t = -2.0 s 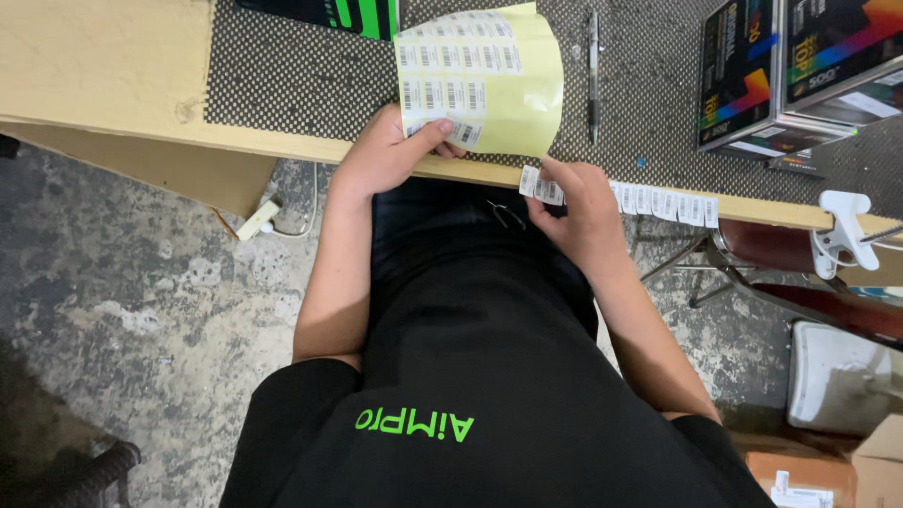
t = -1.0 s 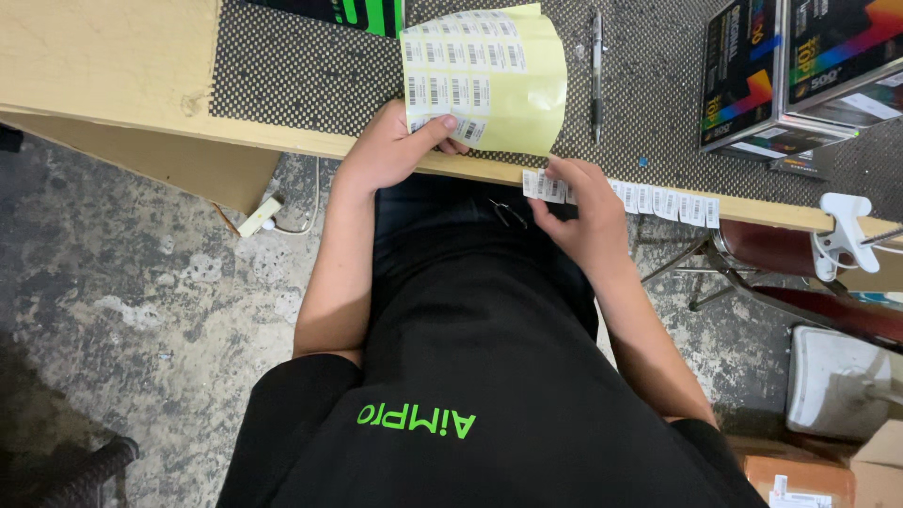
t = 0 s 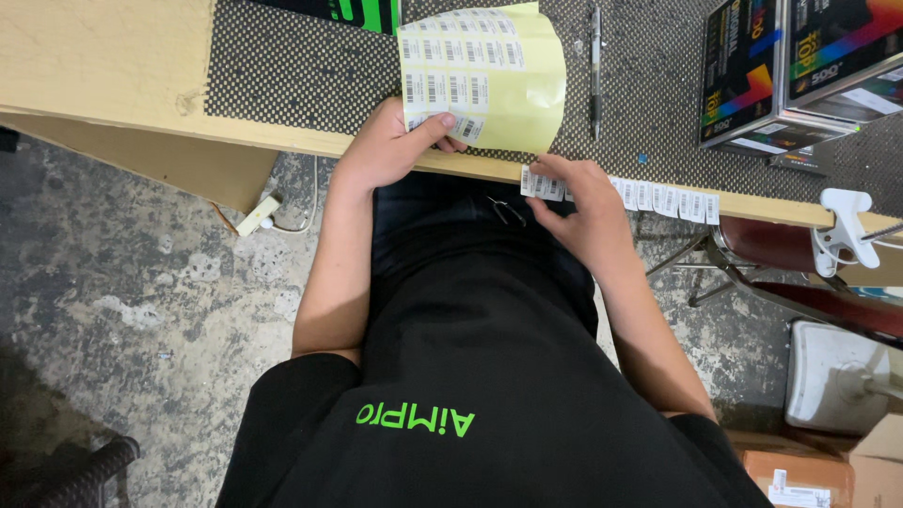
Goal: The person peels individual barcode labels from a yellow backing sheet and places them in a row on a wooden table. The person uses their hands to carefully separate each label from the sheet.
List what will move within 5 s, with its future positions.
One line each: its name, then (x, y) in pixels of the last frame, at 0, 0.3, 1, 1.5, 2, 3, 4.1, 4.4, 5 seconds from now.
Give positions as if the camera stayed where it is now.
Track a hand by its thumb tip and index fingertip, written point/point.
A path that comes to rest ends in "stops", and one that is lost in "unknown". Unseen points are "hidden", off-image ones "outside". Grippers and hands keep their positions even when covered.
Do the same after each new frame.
yellow label backing sheet: (483, 78) (485, 79) (484, 78) (482, 70) (506, 92) (474, 107) (467, 93) (463, 94) (463, 107)
white barcode label: (512, 52) (515, 52) (514, 51) (512, 42) (538, 87) (518, 94) (500, 87) (495, 81) (502, 102)
left hand: (466, 120)/(471, 144) (467, 119)/(472, 145) (459, 123)/(475, 115) (459, 117)/(471, 129) (461, 160)/(473, 136) (430, 160)/(451, 120) (438, 162)/(460, 125) (431, 165)/(454, 129) (427, 172)/(453, 133)
right hand: (533, 211)/(537, 167) (521, 220)/(525, 182) (538, 216)/(545, 168) (547, 214)/(546, 178) (538, 125)/(580, 34) (494, 125)/(494, 88) (507, 109)/(498, 92) (495, 132)/(498, 94) (504, 127)/(495, 112)

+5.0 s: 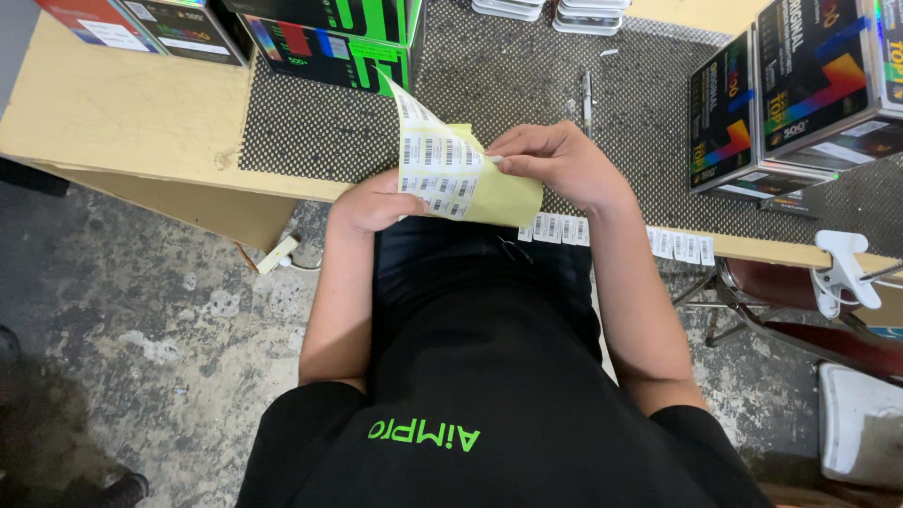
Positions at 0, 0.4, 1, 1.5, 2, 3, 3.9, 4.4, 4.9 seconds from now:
yellow label backing sheet: (461, 162) (463, 164) (452, 146) (401, 156) stops
white barcode label: (494, 159) (491, 161) (572, 111) (498, 211) stops
white barcode label: hidden hidden (477, 135) (437, 155) stops
white barcode label: hidden hidden (482, 104) (455, 131) stops
left hand: (431, 218)/(455, 184) (428, 219)/(452, 183) (413, 205)/(442, 165) (358, 191)/(374, 158) (355, 188)/(372, 160) (358, 187)/(372, 159) stops
right hand: (496, 181)/(488, 168) (493, 191)/(491, 170) (576, 127)/(573, 140) (503, 232)/(505, 199) (505, 231)/(512, 203) (497, 244)/(502, 203) (502, 229)/(496, 203) stops

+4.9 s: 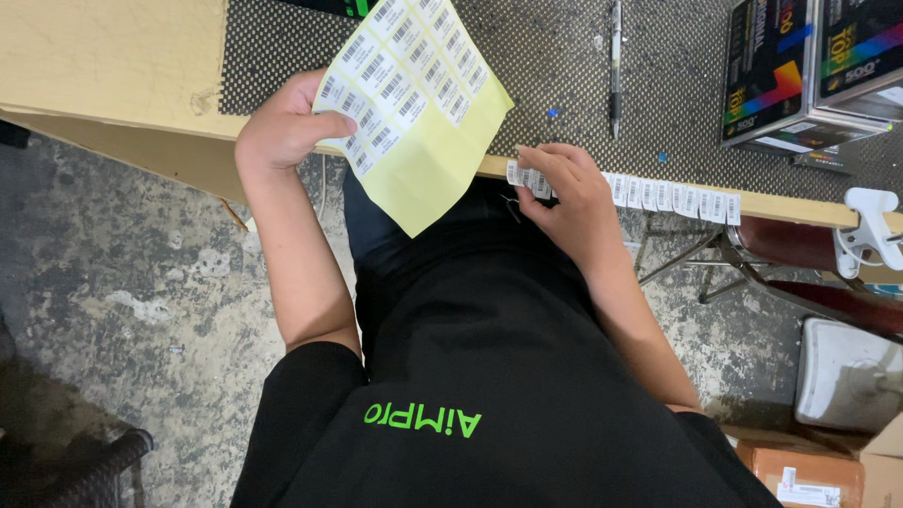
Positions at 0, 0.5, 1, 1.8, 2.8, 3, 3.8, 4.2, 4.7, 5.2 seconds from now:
yellow label backing sheet: (413, 110) (413, 110) (414, 102) (444, 127) (470, 169) (480, 187) (461, 199) (458, 197) (466, 194) (351, 89)
white barcode label: (454, 102) (453, 100) (454, 102) (478, 124) (515, 157) (519, 177) (498, 183) (510, 186) (521, 180) (490, 159)
white barcode label: (476, 75) (474, 73) (473, 74) (481, 78) (507, 106) (530, 122) hidden hidden hidden (378, 10)
left hand: (360, 133)/(376, 103) (359, 132)/(375, 103) (363, 143)/(375, 104) (404, 191)/(425, 163) (427, 174)/(451, 156) (439, 182)/(460, 170) (426, 246)/(461, 166) (417, 253)/(459, 175) (415, 266)/(458, 201) (272, 139)/(301, 62)
right hand: (523, 188)/(520, 161) (517, 197)/(508, 176) (539, 224)/(535, 173) (534, 233)/(551, 132) (533, 200)/(551, 153) (502, 212)/(519, 165) (513, 201)/(507, 187) (517, 226)/(508, 190) (520, 207)/(521, 197) (497, 178)/(504, 150)

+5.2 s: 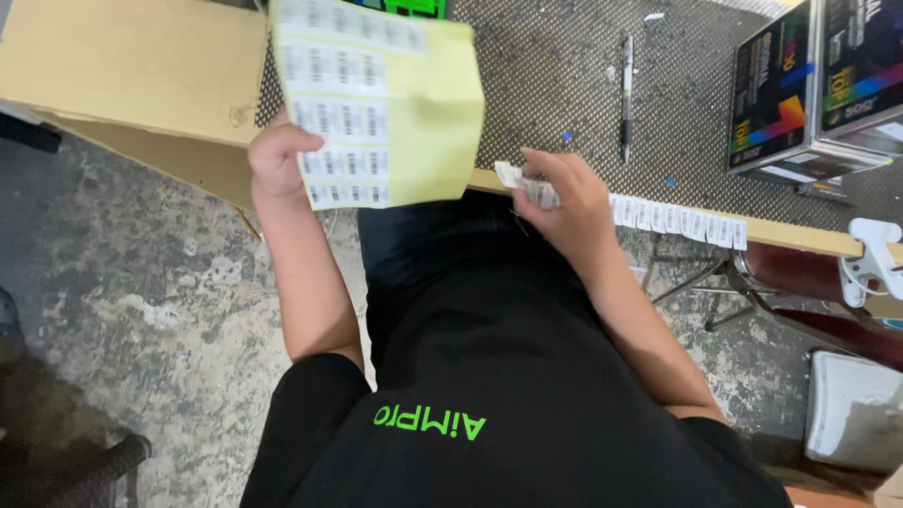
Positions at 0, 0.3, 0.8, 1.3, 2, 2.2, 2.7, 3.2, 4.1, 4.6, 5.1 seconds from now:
yellow label backing sheet: (380, 107) (412, 132) (412, 137) (411, 138) (412, 138) (413, 139) (413, 137) (412, 135) (411, 136) (411, 136) (443, 146)
white barcode label: (409, 37) (461, 97) (465, 99) (463, 100) (464, 99) (464, 100) (463, 99) (463, 97) (462, 98) (462, 98) (483, 103)
left hand: (304, 150)/(336, 81) (374, 134)/(401, 107) (371, 140)/(400, 119) (370, 139)/(397, 118) (371, 138)/(398, 115) (370, 137)/(398, 115) (373, 134)/(400, 112) (371, 137)/(400, 111) (370, 138)/(397, 117) (371, 137)/(397, 112) (390, 163)/(411, 131)
right hand: (513, 193)/(521, 167) (513, 199)/(518, 172) (511, 199)/(517, 173) (508, 201)/(513, 186) (502, 202)/(504, 185) (499, 202)/(502, 186) (497, 216)/(501, 171) (490, 214)/(494, 169) (497, 217)/(492, 174) (535, 244)/(536, 182) (531, 229)/(544, 146)

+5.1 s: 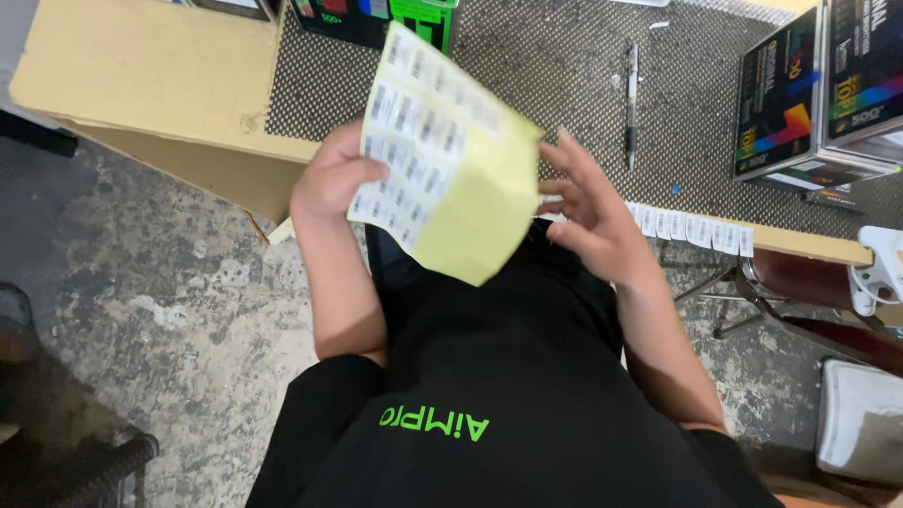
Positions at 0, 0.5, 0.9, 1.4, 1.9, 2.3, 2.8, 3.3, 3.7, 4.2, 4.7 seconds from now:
yellow label backing sheet: (447, 155) (483, 215) (474, 212) (484, 238) (480, 257) (479, 263) (480, 259) (486, 264) (491, 266) (489, 265) (480, 255)
white barcode label: (487, 113) (531, 172) (523, 168) (515, 213) (503, 231) (501, 230) (511, 230) (518, 237) (520, 241) (511, 235) (507, 227)
left hand: (394, 172)/(415, 140) (440, 271)/(473, 205) (422, 256)/(464, 196) (439, 272)/(472, 237) (441, 288)/(483, 244) (444, 300)/(480, 268) (460, 300)/(487, 269) (453, 302)/(497, 277) (451, 302)/(497, 273) (456, 305)/(503, 268) (449, 298)/(494, 255)
right hand: (534, 239)/(548, 157) (540, 215)/(571, 154) (513, 226)/(516, 183) (527, 235)/(518, 212) (530, 258)/(513, 241) (522, 249)/(498, 242) (514, 267)/(504, 236) (528, 278)/(509, 242) (536, 279)/(521, 252) (524, 265)/(514, 245) (516, 259)/(507, 229)

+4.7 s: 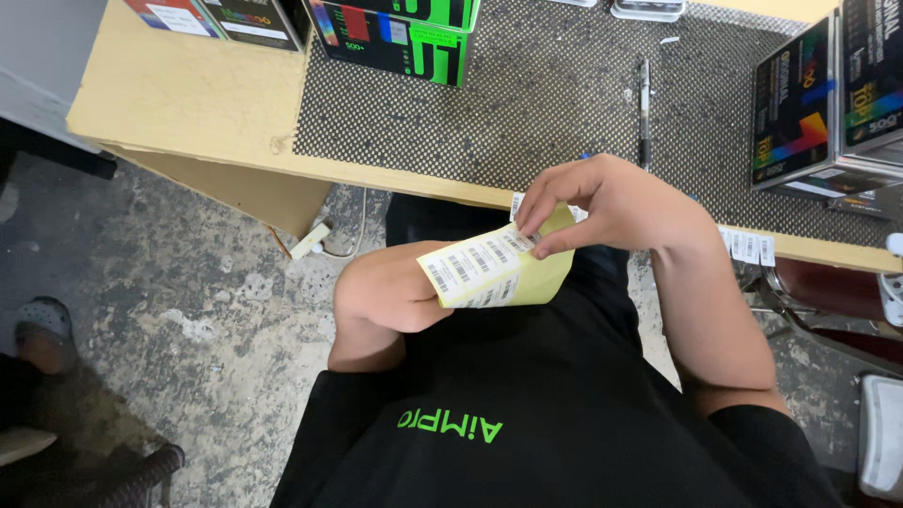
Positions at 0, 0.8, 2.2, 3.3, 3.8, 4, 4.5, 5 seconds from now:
yellow label backing sheet: (499, 265) (406, 142) stops
white barcode label: (525, 238) (517, 194) (491, 199) (489, 202) stops
left hand: (470, 307)/(513, 265) (361, 171)/(378, 118) (361, 153)/(378, 122) stops
right hand: (535, 269)/(525, 240) (525, 201)/(531, 184) (498, 215)/(510, 177) (492, 218)/(495, 203) (491, 223)/(493, 205) (495, 240)/(499, 186) (498, 241)/(498, 193) (488, 230)/(486, 175)

